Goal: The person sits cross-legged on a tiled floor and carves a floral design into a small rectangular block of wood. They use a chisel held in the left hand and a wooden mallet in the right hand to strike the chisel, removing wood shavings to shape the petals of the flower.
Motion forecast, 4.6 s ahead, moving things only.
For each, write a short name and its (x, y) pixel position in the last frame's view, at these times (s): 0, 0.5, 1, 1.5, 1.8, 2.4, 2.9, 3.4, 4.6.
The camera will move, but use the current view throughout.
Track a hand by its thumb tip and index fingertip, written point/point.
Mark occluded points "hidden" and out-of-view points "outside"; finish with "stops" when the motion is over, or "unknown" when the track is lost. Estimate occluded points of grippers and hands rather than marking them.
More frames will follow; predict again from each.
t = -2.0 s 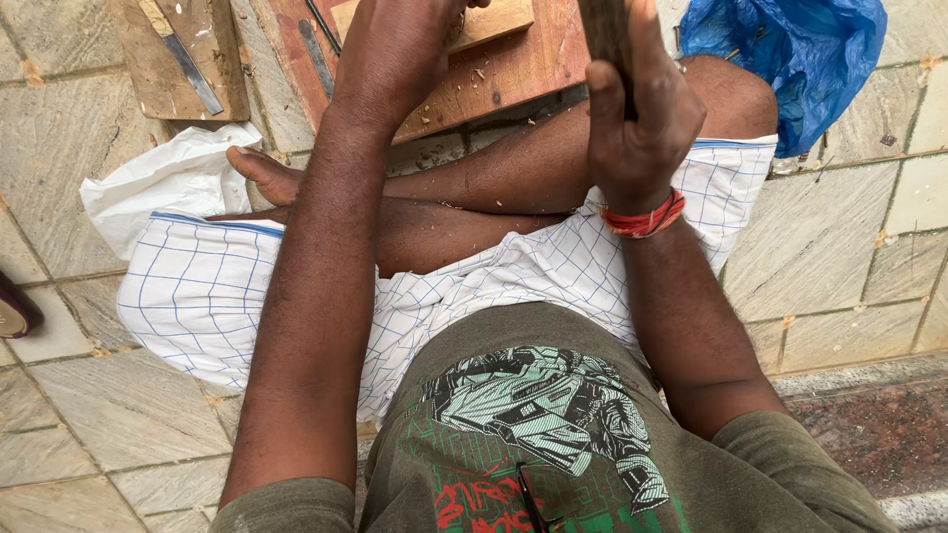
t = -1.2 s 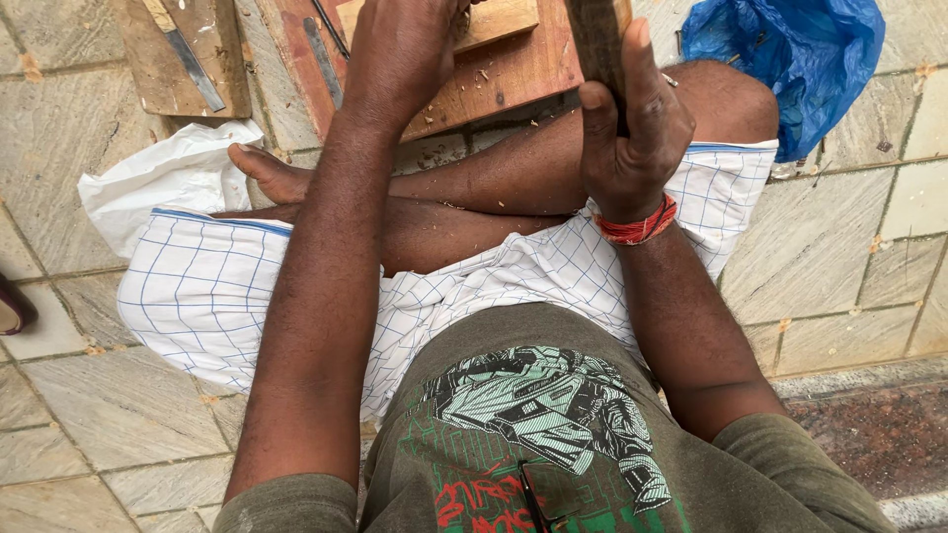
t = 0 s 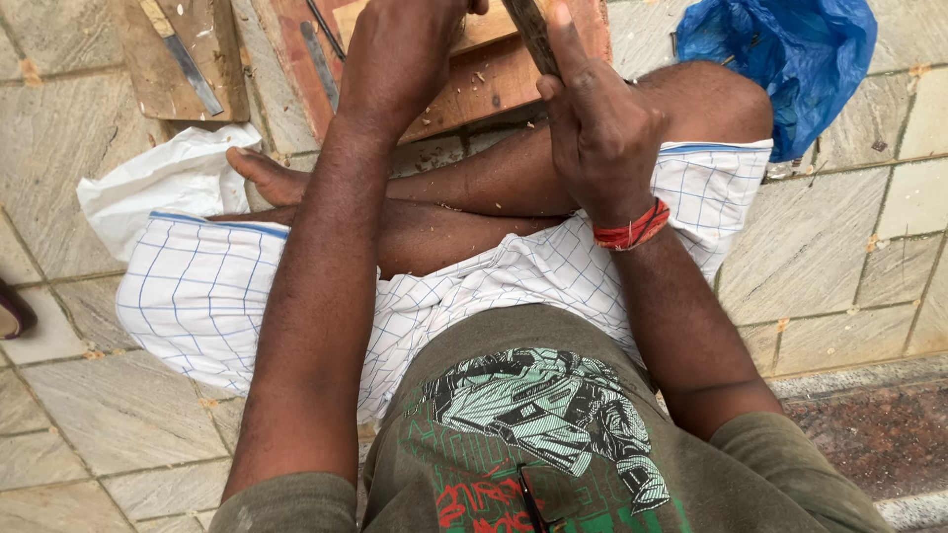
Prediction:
wooden mallet stick: (530, 27) (586, 33) (515, 28) outside outside outside outside outside outside
thin dark metal chisel: hidden hidden (488, 32) outside (286, 7) (279, 28) (300, 18) outside outside
thin black carving chisel: (326, 28) (326, 28) (326, 28) (326, 28) (326, 28) (326, 28) (326, 28) (337, 79) (456, 25)
left hand: (458, 17)/(467, 9) (452, 4)/outside (451, 13)/(467, 7) outside (301, 60)/(292, 50) (306, 72)/(292, 56) (315, 62)/(303, 59) (361, 97)/(342, 87) (425, 52)/(420, 38)
right hand: (545, 79)/(567, 25) (572, 85)/(626, 28) (528, 92)/(560, 34) (601, 38)/outside (572, 22)/outside outside outside outside (446, 33)/(445, 55)

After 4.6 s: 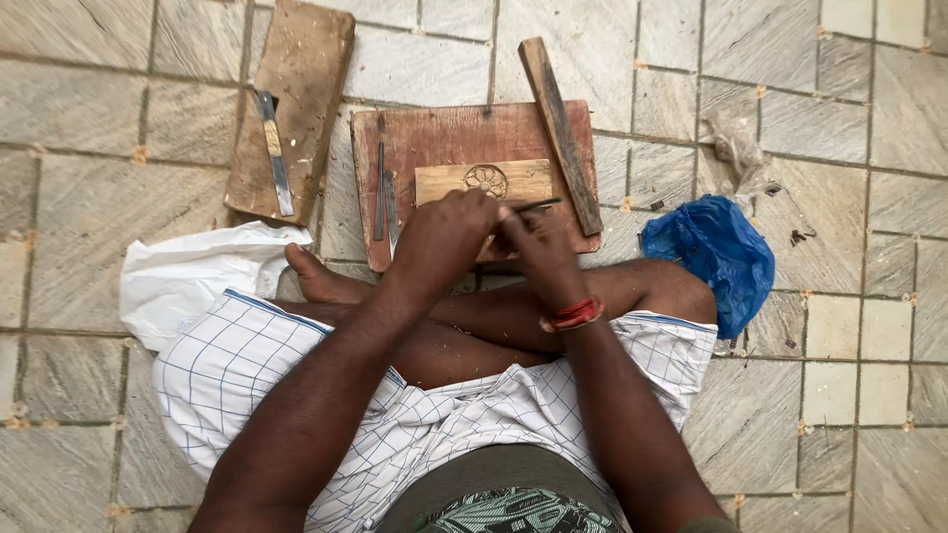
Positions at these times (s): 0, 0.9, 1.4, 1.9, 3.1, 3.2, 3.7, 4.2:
wooden mallet stick: (560, 136) (560, 136) (560, 136) (560, 136) (560, 136) (560, 136) (560, 136) (558, 162)
thin black carving chisel: (521, 209) (517, 138) (510, 142) (512, 136) (509, 134) (507, 139) stops
left hand: (482, 221)/(481, 212) (428, 198)/(432, 176) (428, 199)/(432, 175) (421, 196)/(432, 176) (433, 206)/(437, 174) (436, 208)/(437, 174) (503, 160)/(508, 148) (503, 145)/(513, 132)
right hand: (502, 213)/(492, 226) (504, 147)/(503, 150) (499, 150)/(499, 151) (501, 143)/(502, 147) (501, 140)/(500, 139) (503, 138)/(500, 139) (496, 162)/(498, 146) (568, 219)/(585, 172)

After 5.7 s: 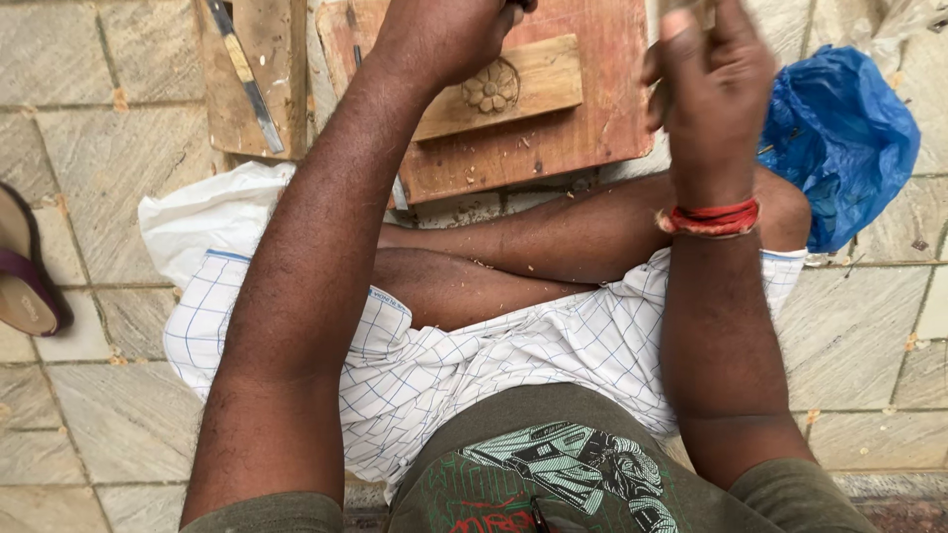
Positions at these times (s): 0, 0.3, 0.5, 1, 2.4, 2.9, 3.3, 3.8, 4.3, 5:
wooden mallet stick: (684, 15) (684, 9) (635, 17) (689, 13) (674, 24) (654, 21) (662, 22) (666, 28) (718, 42) (700, 53)
thin black carving chisel: (521, 6) (517, 6) (514, 6) (510, 6) (510, 18) (511, 18) (511, 18) (469, 38) (429, 58) (445, 54)
right hand: (656, 22)/outside (665, 13)/outside (634, 33)/outside (643, 34)/outside (650, 25)/(647, 11) (655, 24)/(644, 17) (647, 30)/(645, 22) (651, 28)/(650, 29) outside/(700, 13) (700, 1)/(685, 32)

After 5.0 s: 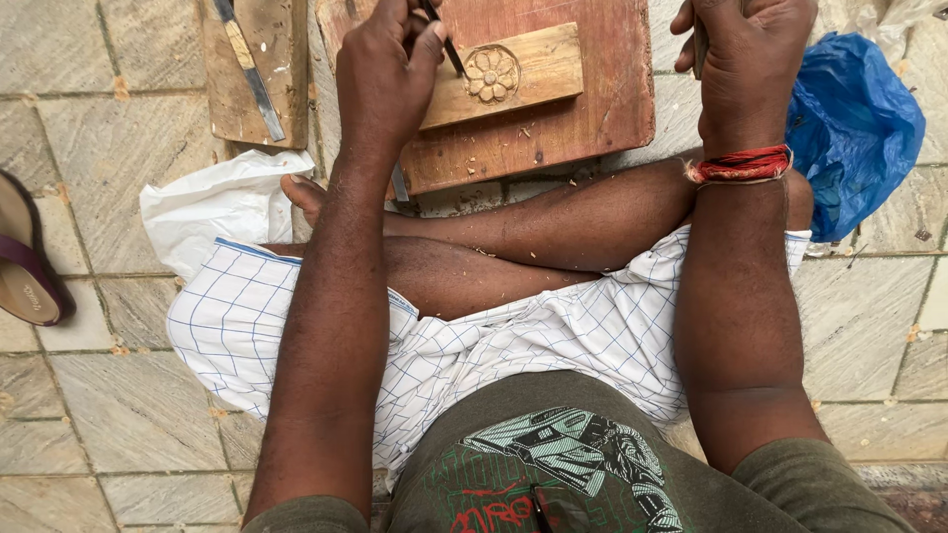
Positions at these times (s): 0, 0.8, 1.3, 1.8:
thin black carving chisel: (441, 33) hidden hidden (464, 56)
right hand: outside/(688, 10) (605, 5)/(612, 31) unknown

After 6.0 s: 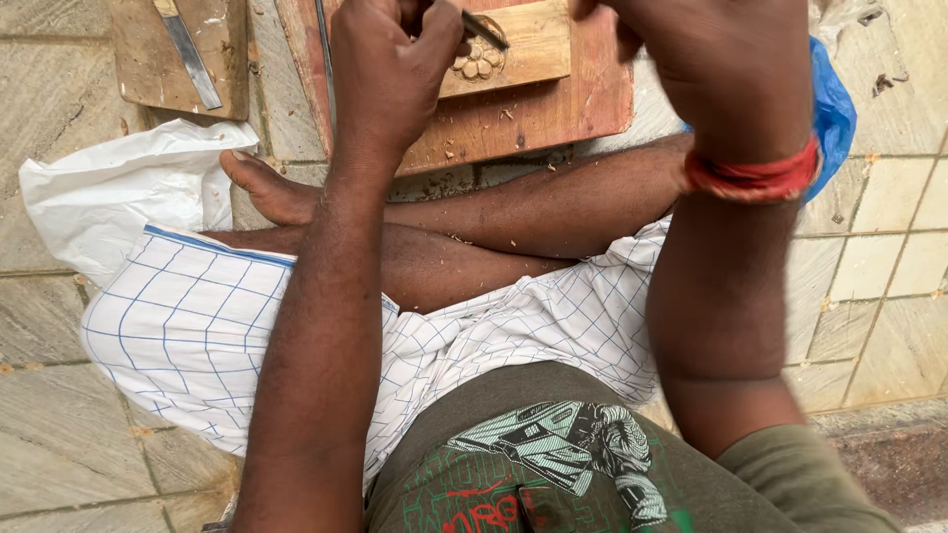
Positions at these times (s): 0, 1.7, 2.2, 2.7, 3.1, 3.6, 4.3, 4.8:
thin black carving chisel: (474, 24) (499, 13) (495, 14) (505, 11) (506, 14) (508, 23) (507, 25) (497, 28)
left hand: (438, 6)/(438, 27) outside/(467, 6) outside/(468, 2) outside/(475, 6) outside/(473, 5) outside outside/(478, 10) outside/(463, 23)

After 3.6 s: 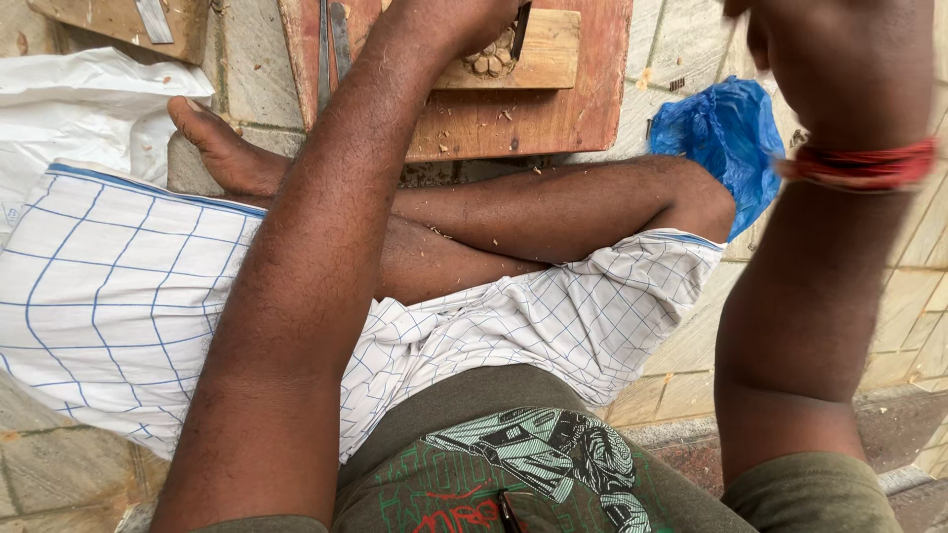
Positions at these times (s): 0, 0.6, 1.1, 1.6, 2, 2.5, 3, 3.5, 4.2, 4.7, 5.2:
wooden mallet stick: hidden (741, 14) (770, 21) (803, 29) (699, 30) outside outside outside outside outside outside
thin black carving chisel: (521, 27) (520, 29) (511, 29) (522, 26) (532, 23) (392, 55) outside outside (408, 6) outside outside
left hand: outside outside/(492, 9) outside/(477, 17) unknown
right hand: outside/(745, 29) (738, 10)/(738, 34) (774, 0)/(758, 26) (750, 8)/outside (715, 83)/(739, 33) (659, 81)/(670, 43) (619, 78)/(649, 38) (611, 65)/(629, 41) (627, 59)/(634, 41) (609, 83)/(619, 63) (577, 109)/(618, 62)

